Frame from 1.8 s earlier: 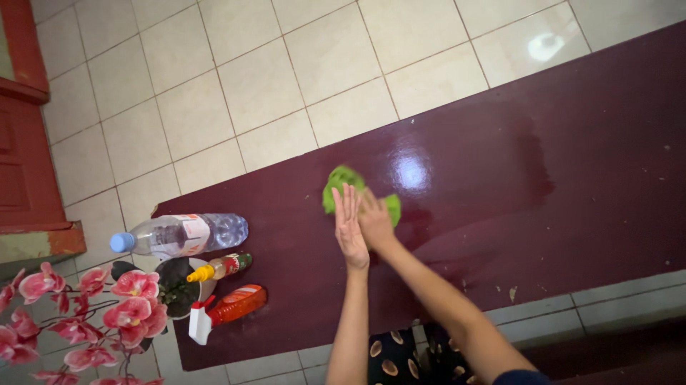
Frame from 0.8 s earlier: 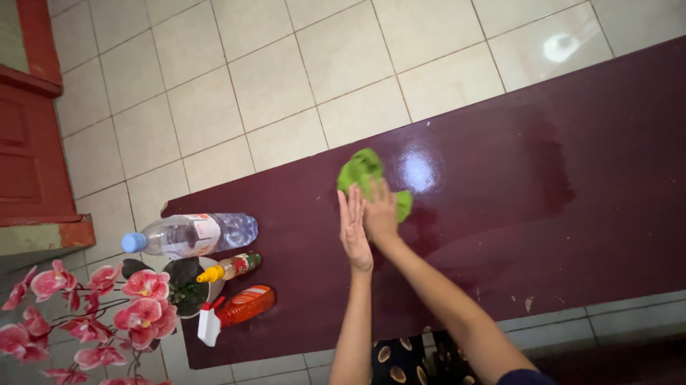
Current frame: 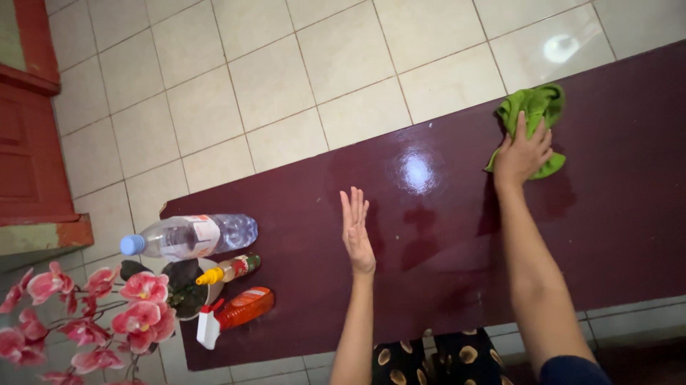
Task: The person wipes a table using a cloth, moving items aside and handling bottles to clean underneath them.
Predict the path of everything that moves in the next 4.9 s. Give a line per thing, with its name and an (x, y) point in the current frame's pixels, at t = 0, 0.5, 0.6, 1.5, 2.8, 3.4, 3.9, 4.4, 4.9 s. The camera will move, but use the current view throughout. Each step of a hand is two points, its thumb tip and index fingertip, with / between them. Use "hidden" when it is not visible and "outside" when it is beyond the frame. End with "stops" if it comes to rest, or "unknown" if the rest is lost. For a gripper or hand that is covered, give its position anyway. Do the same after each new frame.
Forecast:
green cloth: (533, 120) (374, 174) (371, 182) (472, 154) (473, 190) (440, 208) (542, 204) (386, 263) (573, 225)
left hand: (349, 226)/(342, 191) (350, 226)/(341, 191) (349, 227)/(340, 192) (359, 226)/(350, 191) (369, 233)/(361, 195) (367, 242)/(358, 204) (371, 253)/(365, 214) (372, 260)/(364, 220) (369, 285)/(365, 244)
right hand: (506, 137)/(520, 114) (378, 199)/(370, 178) (373, 207)/(364, 189) (457, 181)/(461, 153) (454, 214)/(458, 189) (440, 229)/(431, 209) (512, 220)/(528, 197) (383, 288)/(379, 269) (549, 246)/(570, 224)

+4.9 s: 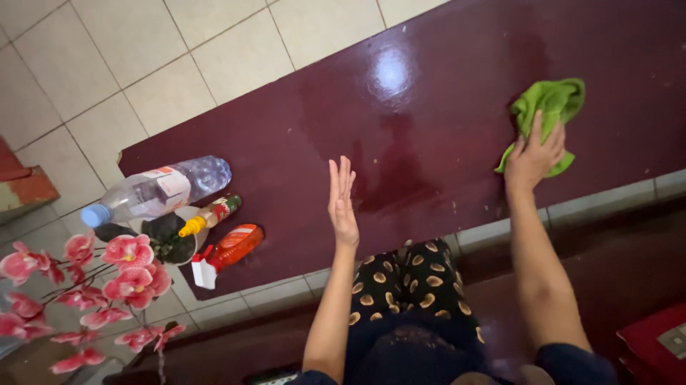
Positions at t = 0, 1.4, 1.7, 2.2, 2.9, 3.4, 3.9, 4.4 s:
green cloth: (544, 113) (505, 145) (378, 201) (507, 141) (386, 194) (517, 145) (395, 183) (461, 158)
left hand: (337, 199)/(331, 160) (344, 216)/(337, 177) (352, 215)/(345, 174) (354, 216)/(348, 175) (362, 217)/(354, 174) (355, 221)/(348, 180) stops
right hand: (520, 139)/(541, 112) (483, 155)/(493, 136) (376, 223)/(367, 206) (491, 163)/(499, 140) (383, 217)/(372, 200) (496, 171)/(503, 147) (392, 210)/(381, 190) (456, 181)/(453, 160)

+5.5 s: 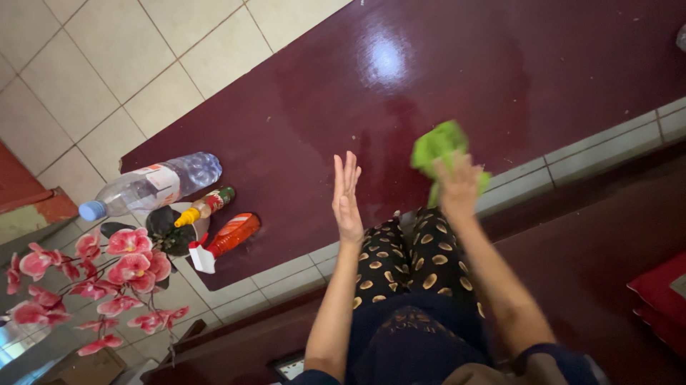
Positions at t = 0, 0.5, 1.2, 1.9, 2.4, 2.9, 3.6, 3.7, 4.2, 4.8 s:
green cloth: (443, 155) (481, 134) (458, 139) (385, 181) (456, 132) (460, 132) (490, 123) (524, 106) (395, 165) (474, 125)
right hand: (446, 176)/(438, 157) (463, 157)/(470, 133) (457, 161)/(452, 141) (386, 208)/(373, 191) (457, 159)/(448, 138) (445, 159)/(447, 136) (480, 152)/(482, 126) (508, 132)/(519, 106) (395, 193)/(386, 173) (470, 151)/(468, 130)

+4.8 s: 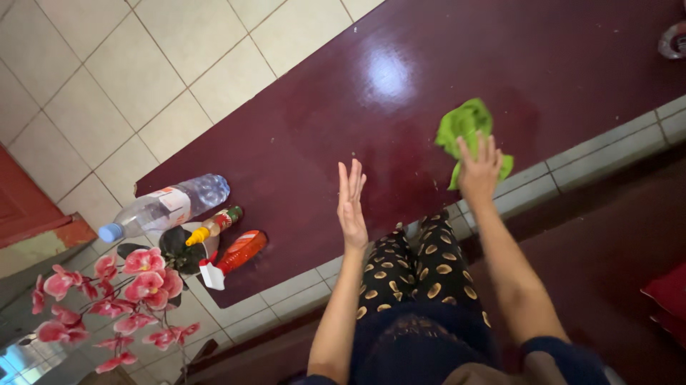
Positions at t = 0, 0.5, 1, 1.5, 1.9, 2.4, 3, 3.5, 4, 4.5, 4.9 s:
green cloth: (467, 133) (472, 121) (445, 133) stops
small clear bottle with red cap: (674, 41) (674, 41) (674, 41) (674, 41) (657, 14) (655, 26) (475, 114) (332, 216) (263, 226) (237, 200) (235, 196)
left hand: (345, 200)/(340, 162) (359, 194)/(357, 157) (404, 143)/(404, 115) (543, 75)/(547, 54) (573, 57)/(578, 42) (576, 68)/(574, 46) (473, 120)/(443, 93) (358, 191)/(327, 185) (290, 208)/(261, 206) (274, 213)/(245, 213) (271, 214)/(250, 207)
right hand: (465, 158)/(461, 137) (469, 144)/(473, 126) (508, 122)/(520, 101) (608, 49)/(661, 20) (588, 41)/(640, 4) (592, 54)/(630, 15) (471, 128)/(468, 85) (343, 205)/(327, 194) (267, 223)/(258, 212) (243, 197)/(238, 187) (256, 199)/(237, 176)

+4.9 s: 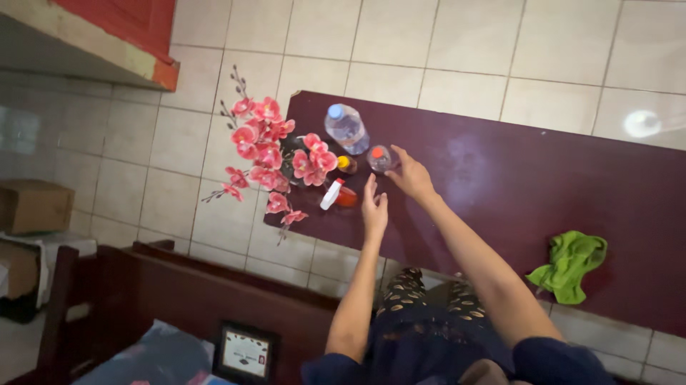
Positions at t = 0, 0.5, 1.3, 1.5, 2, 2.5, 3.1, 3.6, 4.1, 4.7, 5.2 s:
left hand: (384, 195)/(372, 175) (463, 208)/(459, 185) outside outside outside outside outside outside outside outside outside
right hand: (387, 174)/(394, 144) (498, 213)/(499, 198) outside outside outside outside outside outside outside outside outside

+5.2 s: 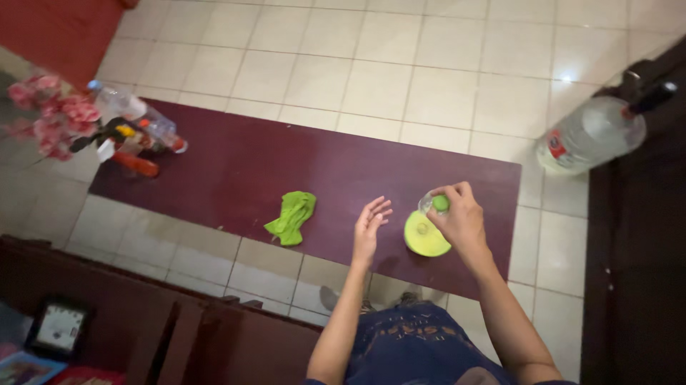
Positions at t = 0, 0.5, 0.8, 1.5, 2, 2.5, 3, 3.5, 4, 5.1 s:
small clear bottle with green cap: (433, 205) (302, 222) (253, 231) (164, 270) (135, 247) (109, 201) (114, 176) (109, 156) (124, 143) (139, 140)
left hand: (380, 214)/(382, 198) (282, 222)/(284, 207) (243, 234)/(247, 220) (160, 280)/(167, 264) (138, 267)/(143, 253) (112, 225)/(119, 213) (107, 203)/(117, 194) (98, 172)/(105, 162) (96, 157)/(106, 151) (105, 159)/(117, 153)
right hand: (430, 209)/(435, 193) (316, 224)/(316, 209) (273, 233)/(272, 220) (190, 266)/(188, 252) (158, 245)/(155, 233) (132, 204)/(125, 188) (131, 181)/(126, 164) (120, 160)/(118, 148) (132, 145)/(129, 136) (144, 138)/(144, 125)

